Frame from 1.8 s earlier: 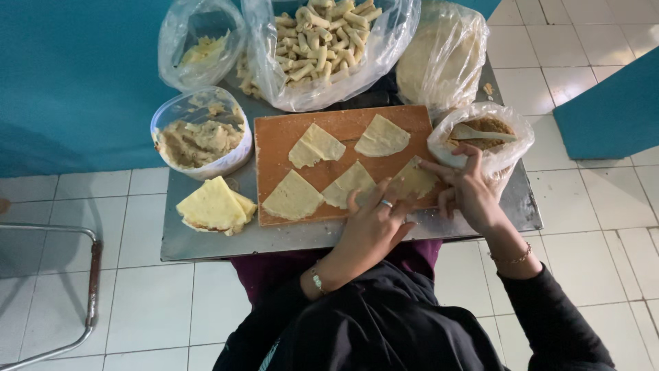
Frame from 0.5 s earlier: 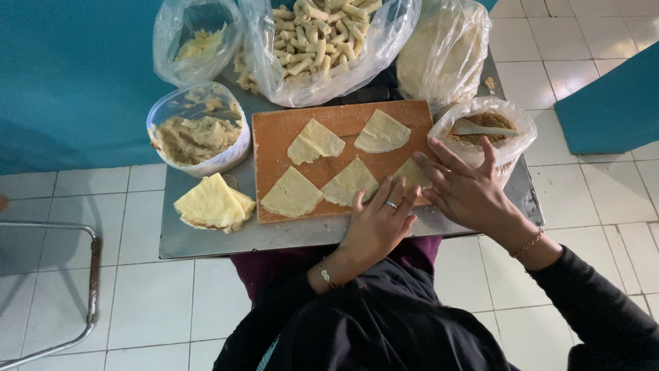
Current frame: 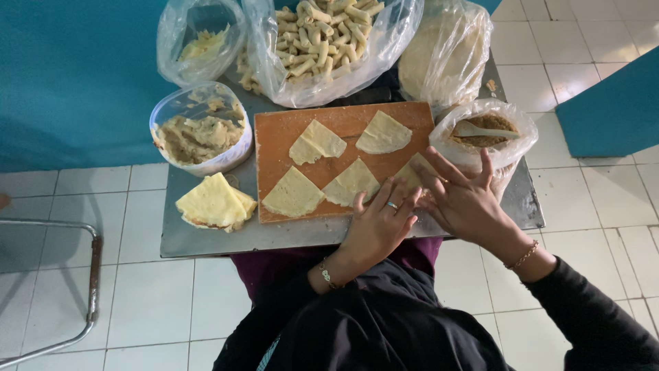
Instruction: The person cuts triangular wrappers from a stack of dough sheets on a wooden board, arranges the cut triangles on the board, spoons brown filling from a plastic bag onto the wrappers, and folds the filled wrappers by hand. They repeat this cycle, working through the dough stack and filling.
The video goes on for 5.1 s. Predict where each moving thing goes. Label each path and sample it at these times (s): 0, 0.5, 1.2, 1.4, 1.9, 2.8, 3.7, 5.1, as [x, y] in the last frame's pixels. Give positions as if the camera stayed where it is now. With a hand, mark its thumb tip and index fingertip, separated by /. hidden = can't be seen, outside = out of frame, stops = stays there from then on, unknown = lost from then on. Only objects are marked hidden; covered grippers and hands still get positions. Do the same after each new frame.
left hand: [413, 219]/[416, 187] [413, 217]/[418, 187] [394, 190]/[390, 161] [389, 168]/[379, 140] [391, 168]/[379, 144] [394, 170]/[381, 147] [387, 167]/[379, 148] [330, 161]/[325, 146]
right hand: [419, 204]/[415, 165] [427, 186]/[424, 151] [402, 138]/[392, 117] [411, 129]/[405, 99] [391, 145]/[382, 115] [385, 156]/[380, 130] [386, 144]/[379, 112] [331, 162]/[316, 126]

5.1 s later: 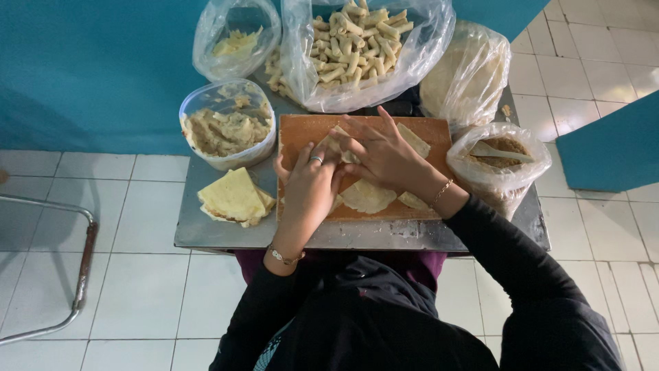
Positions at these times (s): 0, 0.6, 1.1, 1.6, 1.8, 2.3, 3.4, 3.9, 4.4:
left hand: [342, 168]/[338, 153] [341, 167]/[339, 154] [338, 170]/[339, 160] [337, 171]/[335, 166] [328, 168]/[327, 167] [316, 179]/[317, 174] [306, 180]/[305, 173] stops
right hand: [343, 169]/[333, 133] [360, 161]/[348, 143] [361, 157]/[354, 134] [350, 165]/[339, 136] [346, 181]/[344, 161] [345, 177]/[333, 144] [368, 177]/[371, 158] [356, 177]/[353, 163] [373, 183]/[363, 155]

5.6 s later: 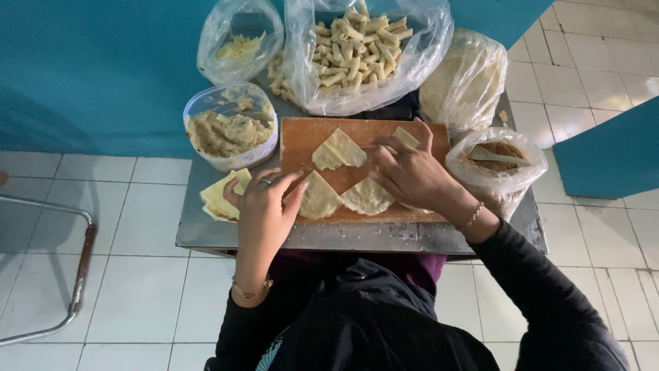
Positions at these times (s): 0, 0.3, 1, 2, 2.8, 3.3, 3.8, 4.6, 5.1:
left hand: [305, 184]/[300, 175] [304, 183]/[299, 172] [300, 184]/[296, 172] [296, 184]/[291, 173] [297, 184]/[293, 174] [296, 184]/[291, 173] [298, 183]/[292, 171] [337, 210]/[345, 190] [309, 203]/[310, 188]
right hand: [372, 175]/[369, 161] [358, 169]/[350, 138] [357, 186]/[360, 165] [356, 173]/[355, 154] [385, 166]/[373, 155] [388, 179]/[366, 162] [387, 163]/[380, 150] [385, 231]/[368, 220] [353, 224]/[351, 197]

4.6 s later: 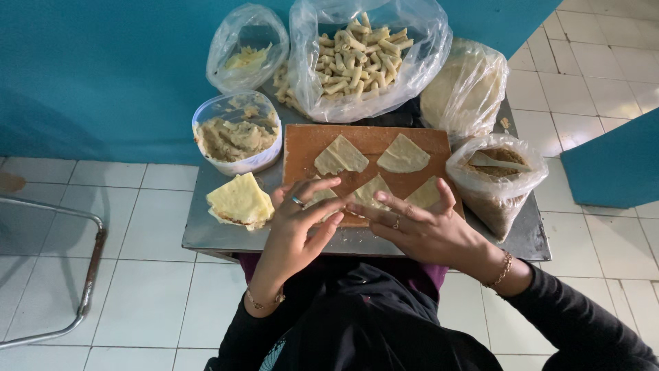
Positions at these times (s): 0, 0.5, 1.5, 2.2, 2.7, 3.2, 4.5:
white plastic spoon: [497, 163] [497, 163] [497, 163] [496, 164] [509, 169] [526, 170] [397, 191]
left hand: [339, 215]/[347, 195] [312, 208]/[313, 193] [307, 193]/[305, 186] [309, 195]/[307, 186] [308, 195]/[306, 186] [309, 195]/[306, 186] [351, 218]/[366, 197]
right hand: [388, 236]/[371, 226] [356, 229]/[353, 203] [512, 177]/[530, 183] [508, 167]/[511, 171] [545, 179]/[539, 187] [558, 180]/[550, 178] [424, 190]/[422, 191]

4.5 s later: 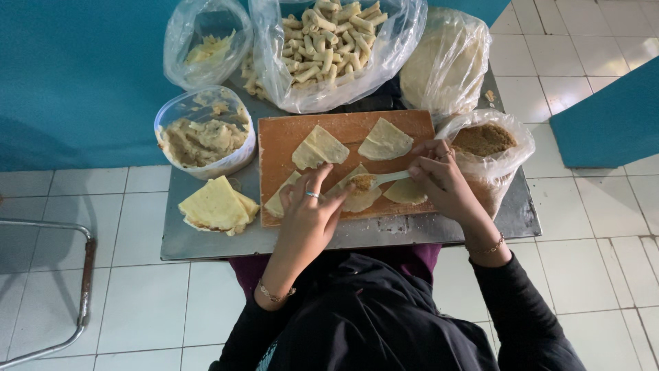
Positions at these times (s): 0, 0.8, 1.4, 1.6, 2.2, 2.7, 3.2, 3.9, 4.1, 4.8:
white plastic spoon: [382, 178] [378, 178] [380, 175] [368, 176] [322, 186] [319, 186] [318, 186] [375, 162] [363, 145] [339, 139]
left hand: [339, 208]/[353, 186] [339, 210]/[351, 192] [341, 216]/[356, 197] [311, 210]/[329, 192] [267, 215]/[294, 196] [270, 218]/[290, 202] [271, 217]/[294, 199] [291, 195]/[288, 193] [297, 191]/[292, 192] [301, 185]/[302, 174]
right hand: [412, 172]/[410, 173] [409, 173]/[409, 175] [417, 171]/[415, 171] [402, 172]/[401, 174] [352, 180]/[356, 180] [350, 180]/[354, 179] [350, 181]/[354, 181] [414, 163]/[412, 164] [399, 143]/[398, 140] [373, 137]/[372, 133]

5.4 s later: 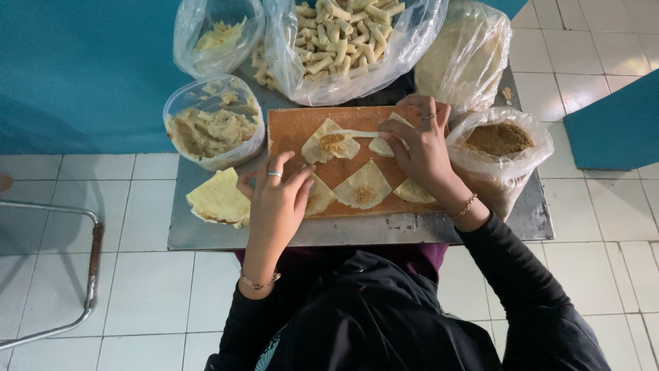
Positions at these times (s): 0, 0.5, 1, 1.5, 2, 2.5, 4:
white plastic spoon: [350, 134] [350, 133] [357, 130] [513, 129] [489, 131] [519, 128] [413, 121]
left hand: [311, 182]/[312, 169] [313, 182]/[313, 169] [314, 183]/[316, 169] [324, 183]/[322, 180] [323, 179]/[322, 178] [348, 157]/[353, 149] [368, 149]/[383, 133]
right hand: [387, 134]/[384, 128] [388, 136]/[384, 129] [393, 132]/[392, 131] [557, 146]/[551, 145] [507, 132]/[511, 131] [552, 128]/[548, 132] [442, 113]/[443, 110]

